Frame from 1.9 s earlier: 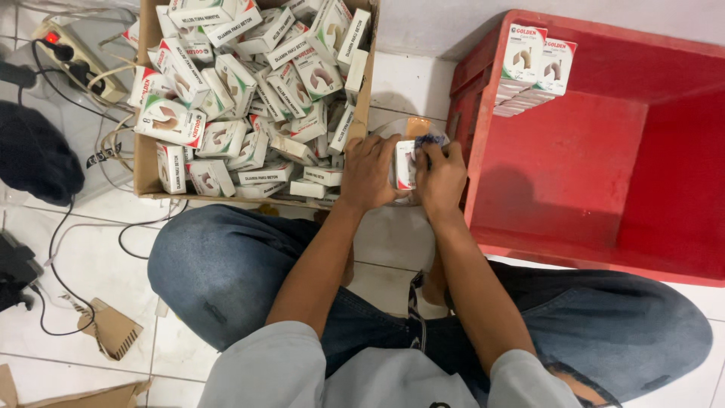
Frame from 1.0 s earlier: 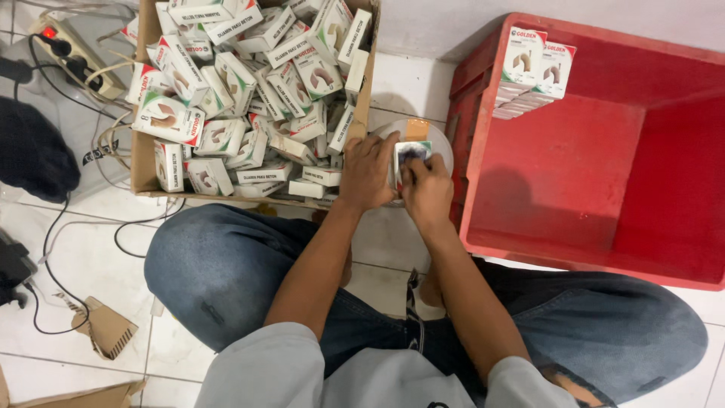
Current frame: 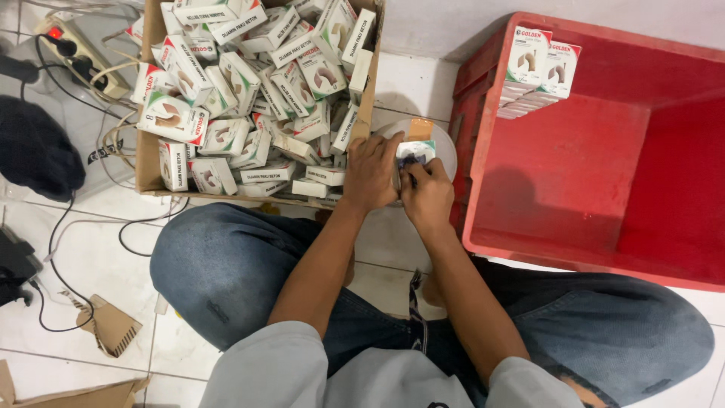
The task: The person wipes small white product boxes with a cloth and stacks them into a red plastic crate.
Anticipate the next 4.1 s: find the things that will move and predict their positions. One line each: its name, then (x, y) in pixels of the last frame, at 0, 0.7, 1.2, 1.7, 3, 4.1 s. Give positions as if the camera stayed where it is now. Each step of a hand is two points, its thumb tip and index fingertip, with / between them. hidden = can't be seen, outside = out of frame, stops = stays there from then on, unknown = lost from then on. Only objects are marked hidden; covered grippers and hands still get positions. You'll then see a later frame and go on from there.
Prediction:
blue patterned cloth: (411, 165) (413, 163) (413, 163) (417, 156) (434, 153) (437, 161)
small white box with purple clip picture: (415, 162) (413, 163) (415, 161) (415, 162) (407, 160) (509, 125)
left hand: (389, 175)/(403, 133) (393, 184)/(402, 134) (396, 179)/(401, 135) (411, 189)/(402, 136) (393, 187)/(394, 135) (491, 162)/(509, 89)
right hand: (405, 172)/(406, 172) (410, 171)/(411, 169) (406, 172)/(409, 171) (413, 166)/(416, 165) (447, 158)/(450, 144) (531, 164)/(536, 120)

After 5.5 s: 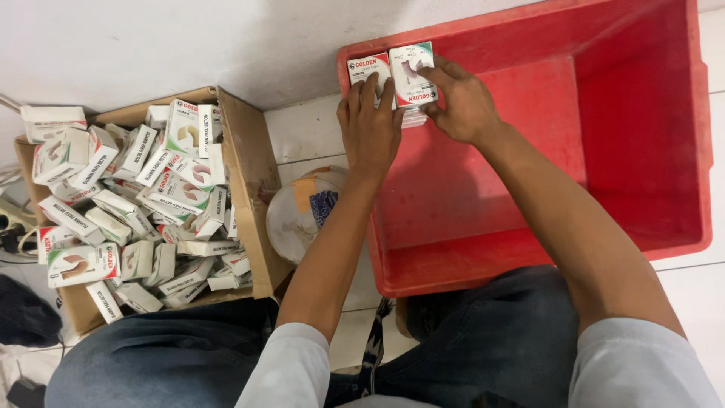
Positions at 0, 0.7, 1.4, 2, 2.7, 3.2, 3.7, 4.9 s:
blue patterned cloth: (324, 207) (324, 207) (324, 207) (324, 207) (324, 207) (326, 203) (320, 214) (311, 234)
small white box with brown clip picture: hidden hidden hidden (171, 228) (236, 237) (278, 244) (283, 247) (289, 240)
left hand: (399, 110)/(390, 81) (244, 176)/(245, 142) (174, 233)/(153, 219) (171, 249)/(165, 226) (240, 276)/(229, 204) (281, 273)/(271, 224) (296, 274)/(268, 226) (296, 265)/(260, 221)
right hand: (434, 106)/(419, 67) (350, 163)/(333, 133) (179, 217)/(187, 198) (167, 223)/(176, 209) (270, 242)/(267, 225) (307, 237)/(307, 218) (320, 238)/(305, 226) (294, 262)/(289, 251)

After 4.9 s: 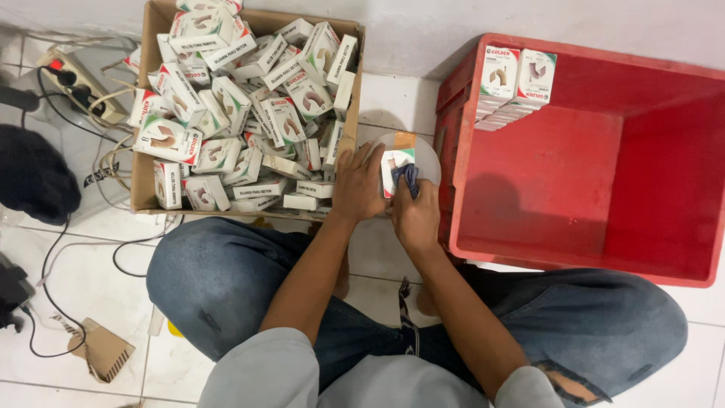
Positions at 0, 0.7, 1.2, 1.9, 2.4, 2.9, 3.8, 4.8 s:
blue patterned cloth: (406, 178) (408, 161) (410, 165) (411, 167) (409, 164) (409, 158) (397, 165) (410, 167)
left hand: (390, 198)/(383, 146) (393, 199)/(383, 147) (394, 198)/(383, 147) (406, 201)/(383, 148) (405, 200)/(384, 147) (397, 197)/(385, 145) (372, 181)/(379, 136) (406, 183)/(404, 129)
right hand: (401, 191)/(401, 179) (403, 177)/(402, 165) (402, 180)/(402, 167) (402, 182)/(403, 168) (404, 180)/(403, 166) (403, 173)/(402, 161) (391, 180)/(390, 166) (404, 184)/(400, 168)

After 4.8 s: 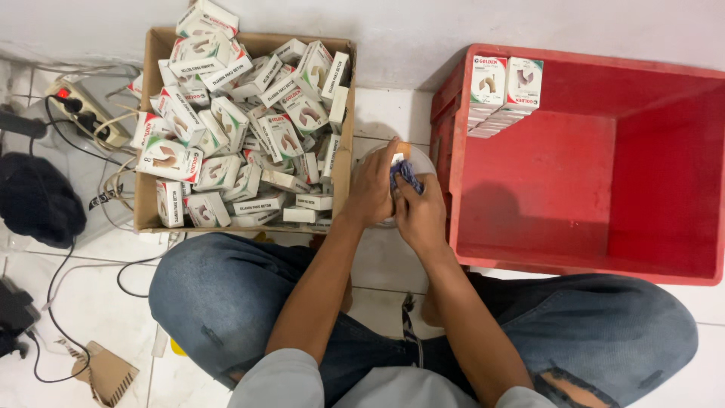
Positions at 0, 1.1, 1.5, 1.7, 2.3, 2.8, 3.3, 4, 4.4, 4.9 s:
blue patterned cloth: (404, 176) (399, 183) (399, 169) (398, 190) (400, 163) (396, 168) (427, 174) (423, 183) stops
small white box with brown clip picture: (399, 170) (399, 180) (397, 181) (399, 177) (393, 176) (395, 176) (396, 181) (388, 182) (454, 147) (495, 167)
left hand: (402, 192)/(397, 139) (384, 203)/(380, 148) (379, 203)/(379, 146) (379, 198)/(379, 145) (375, 197)/(379, 145) (378, 195)/(379, 148) (388, 206)/(385, 157) (374, 205)/(377, 160) (434, 180)/(436, 121) (486, 192)/(484, 183)
right hand: (399, 193)/(395, 177) (397, 201)/(394, 187) (395, 183)/(391, 172) (396, 204)/(391, 193) (395, 180)/(392, 163) (393, 181)/(389, 170) (419, 187)/(421, 172) (397, 208)/(394, 178) (454, 183)/(452, 143) (490, 194)/(490, 167)

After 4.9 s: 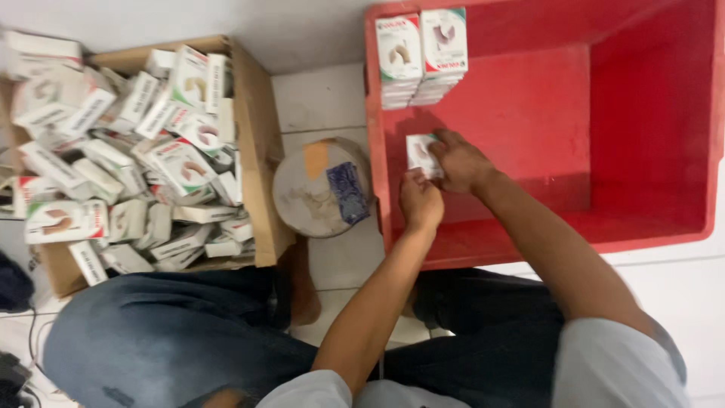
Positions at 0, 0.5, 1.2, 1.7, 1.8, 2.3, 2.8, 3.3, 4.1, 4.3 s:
small white box with brown clip picture: (425, 156) (392, 129) stops
small white Golden product box: (181, 165) (181, 165) (181, 165) (177, 164) (177, 164) (173, 163) (177, 153) (235, 141) (306, 200) (305, 204)
left hand: (425, 183)/(422, 171) (398, 151)/(395, 150) (442, 119)/(432, 120) (174, 136)/(150, 82) (44, 178)/(22, 127) (144, 210)/(102, 177) (120, 201)/(96, 176) (140, 204)/(143, 156) (279, 239)/(267, 218) (287, 252)/(258, 186)
right hand: (434, 181)/(429, 148) (403, 139)/(397, 124) (434, 136)/(433, 117) (296, 147)/(290, 145) (246, 167)/(240, 166) (145, 187)/(155, 164) (162, 175)/(166, 151) (213, 184)/(210, 164) (317, 216)/(319, 214) (339, 196)/(344, 175)

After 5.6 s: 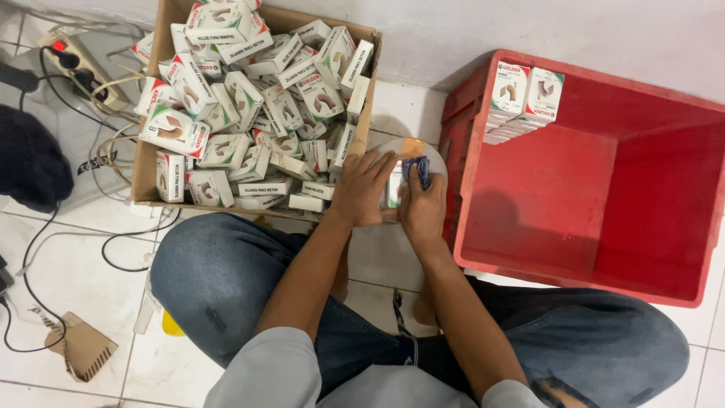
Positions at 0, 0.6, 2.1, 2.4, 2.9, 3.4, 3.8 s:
blue patterned cloth: (417, 171) (416, 188) (426, 176) (429, 179) (429, 168) (429, 161) (428, 168)
left hand: (395, 215)/(399, 155) (394, 207)/(396, 153) (405, 210)/(399, 154) (407, 206)/(400, 154) (404, 204)/(398, 155) stops
right hand: (407, 184)/(412, 167) (409, 204)/(410, 187) (421, 197)/(426, 172) (425, 198)/(428, 172) (427, 184)/(427, 161) (424, 175)/(428, 152) (426, 181)/(427, 159)

